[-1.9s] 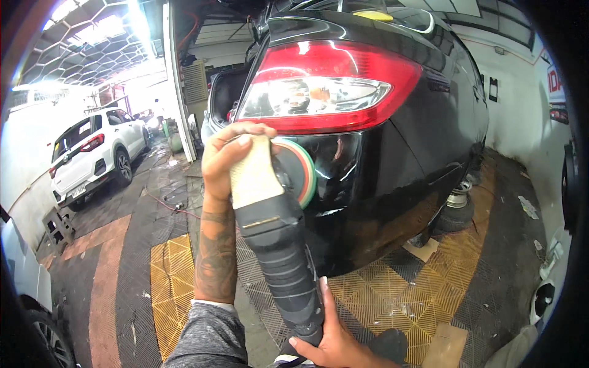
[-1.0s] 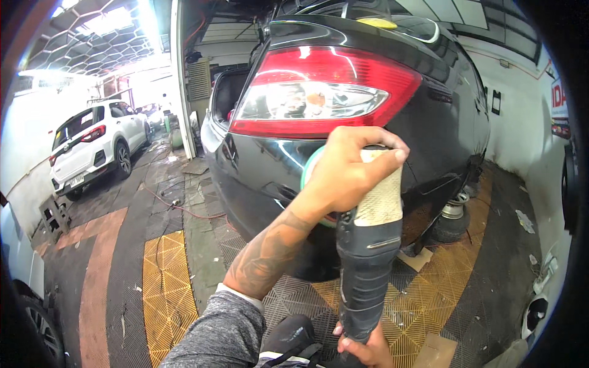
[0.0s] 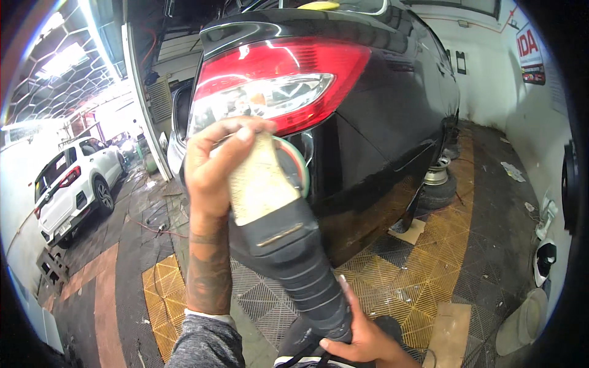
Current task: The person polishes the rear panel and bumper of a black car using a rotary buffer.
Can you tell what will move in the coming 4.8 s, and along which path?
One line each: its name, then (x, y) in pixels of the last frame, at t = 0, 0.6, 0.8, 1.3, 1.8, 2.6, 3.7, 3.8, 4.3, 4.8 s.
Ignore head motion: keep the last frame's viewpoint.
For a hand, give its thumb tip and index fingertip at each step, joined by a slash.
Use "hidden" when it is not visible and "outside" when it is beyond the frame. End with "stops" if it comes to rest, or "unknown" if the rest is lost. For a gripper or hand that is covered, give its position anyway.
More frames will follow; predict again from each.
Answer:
black rotary buffer with green pad: (283, 235) (368, 222) (337, 238) (225, 245) (286, 250) (355, 238) (240, 242) (260, 241) (379, 221) (342, 242)
left hand: (244, 134)/(263, 128) (397, 142)/(390, 142) (347, 146)/(349, 145) (171, 164)/(187, 152) (242, 154)/(258, 146) (369, 148)/(366, 144) (188, 147)/(207, 137) (211, 141)/(232, 132) (401, 131)/(392, 130) (350, 153)/(353, 147)
right hand: (323, 340)/(344, 279) (363, 322)/(355, 297) (341, 335)/(344, 296) (280, 348)/(298, 286) (326, 346)/(341, 285) (357, 330)/(360, 290) (297, 361)/(313, 284) (313, 358)/(330, 283) (376, 319)/(366, 285) (351, 337)/(352, 296)

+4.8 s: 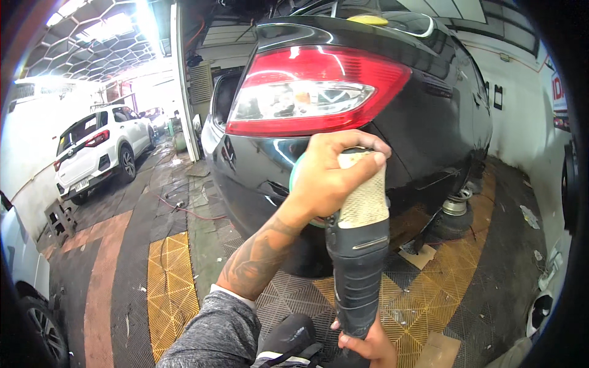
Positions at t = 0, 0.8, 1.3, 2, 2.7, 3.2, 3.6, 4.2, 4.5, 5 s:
black rotary buffer with green pad: (358, 241) (243, 216) (267, 219) (275, 217) (391, 219) (365, 240) (260, 228) (301, 251) (311, 249) (369, 248)
left hand: (381, 159)/(383, 155) (215, 129)/(231, 121) (234, 124)/(250, 117) (240, 123)/(257, 115) (417, 139)/(412, 136) (391, 158)/(389, 155) (235, 146)/(251, 138) (286, 172)/(299, 160) (299, 181)/(311, 168) (397, 183)/(399, 174)
right hand: (345, 338)/(354, 299) (272, 343)/(303, 270) (305, 348)/(331, 271) (316, 351)/(340, 273) (370, 313)/(382, 281) (344, 327)/(357, 300) (285, 337)/(320, 278) (311, 342)/(340, 297) (321, 337)/(347, 291) (355, 328)/(371, 290)

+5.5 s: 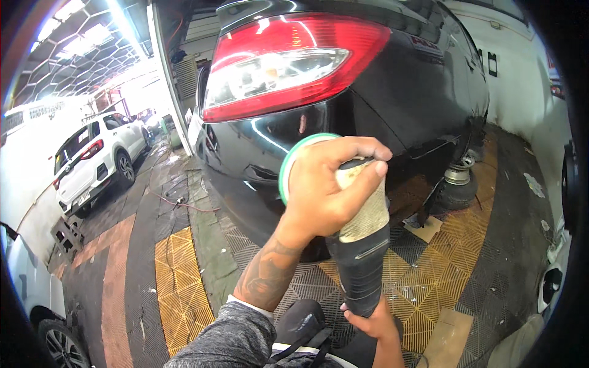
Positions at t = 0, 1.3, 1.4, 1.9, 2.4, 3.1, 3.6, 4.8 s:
black rotary buffer with green pad: (354, 235) (286, 238) (306, 236) (339, 225) (233, 234) (234, 238) (272, 246) (309, 250)
left hand: (377, 168)/(380, 156) (257, 195)/(270, 172) (304, 187)/(315, 164) (336, 285)/(309, 241) (242, 276)/(262, 243) (225, 278)/(260, 243) (294, 303)/(305, 262) (349, 297)/(341, 264)
right hand: (346, 315)/(356, 284) (315, 321)/(335, 274) (325, 318)/(345, 277) (327, 314)/(344, 281) (276, 318)/(303, 275) (276, 322)/(288, 305) (306, 328)/(311, 310) (334, 316)/(338, 299)

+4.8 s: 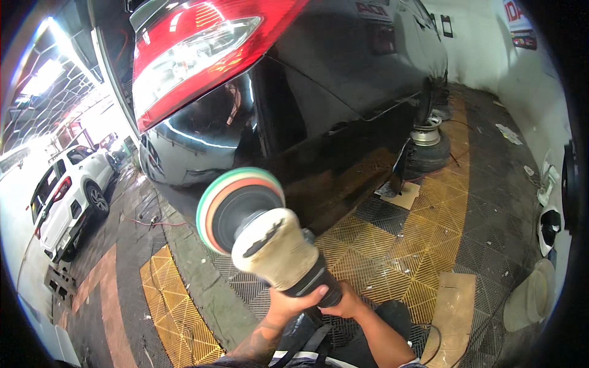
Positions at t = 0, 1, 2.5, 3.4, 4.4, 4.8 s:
black rotary buffer with green pad: (271, 244) (227, 249) (173, 245) (182, 251) (242, 237) (305, 209)
left hand: (324, 290)/(308, 253) (254, 307)/(263, 254) (163, 286)/(207, 243) (185, 297)/(216, 248) (254, 292)/(273, 239) (315, 261)/(321, 223)
right hand: (319, 309)/(320, 290) (289, 315)/(294, 294) (246, 365)/(246, 324) (259, 350)/(255, 320) (292, 352)/(292, 342) (321, 341)/(306, 316)

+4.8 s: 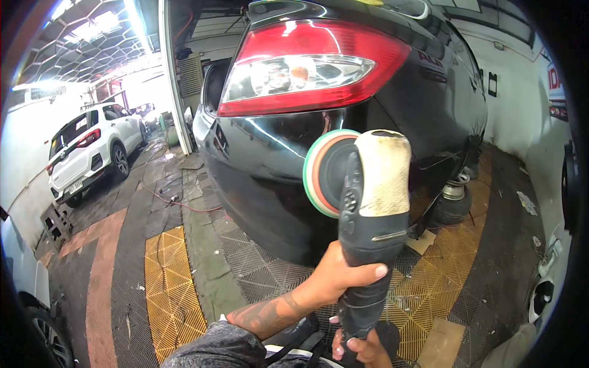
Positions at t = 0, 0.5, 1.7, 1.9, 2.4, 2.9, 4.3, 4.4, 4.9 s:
black rotary buffer with green pad: (370, 230) (237, 219) (276, 221) (247, 215) (277, 212) (361, 209) (324, 205) (345, 204) (360, 203)
left hand: (383, 267)/(386, 242) (226, 247)/(276, 220) (265, 244)/(309, 220) (219, 230)/(279, 208) (244, 153)/(229, 126) (380, 111)/(383, 98) (320, 86)/(331, 92) (351, 89)/(358, 96) (360, 96)/(362, 97)
right hand: (347, 343)/(334, 321) (272, 341)/(272, 317) (285, 345)/(288, 335) (268, 353)/(271, 315) (303, 353)/(301, 326) (352, 338)/(345, 325) (340, 336)/(348, 278) (356, 331)/(355, 277) (383, 319)/(362, 277)

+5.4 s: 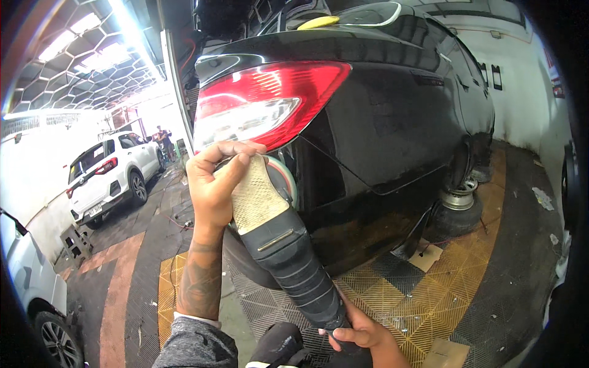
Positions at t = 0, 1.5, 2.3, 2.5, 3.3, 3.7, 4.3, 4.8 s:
black rotary buffer with green pad: (278, 244) (212, 247) (212, 244) (238, 245) (196, 245) (241, 243) (311, 253) (205, 248)
left hand: (246, 154)/(258, 150) (175, 160)/(192, 154) (170, 158)/(183, 150) (201, 153)/(218, 146) (169, 173)/(179, 168) (210, 160)/(224, 154) (313, 178)/(316, 165) (171, 183)/(182, 174)
right hand: (337, 334)/(330, 287) (262, 365)/(281, 288) (264, 361)/(276, 281) (304, 366)/(310, 298) (238, 355)/(260, 296) (283, 358)/(300, 306) (318, 355)/(314, 340) (245, 352)/(270, 300)

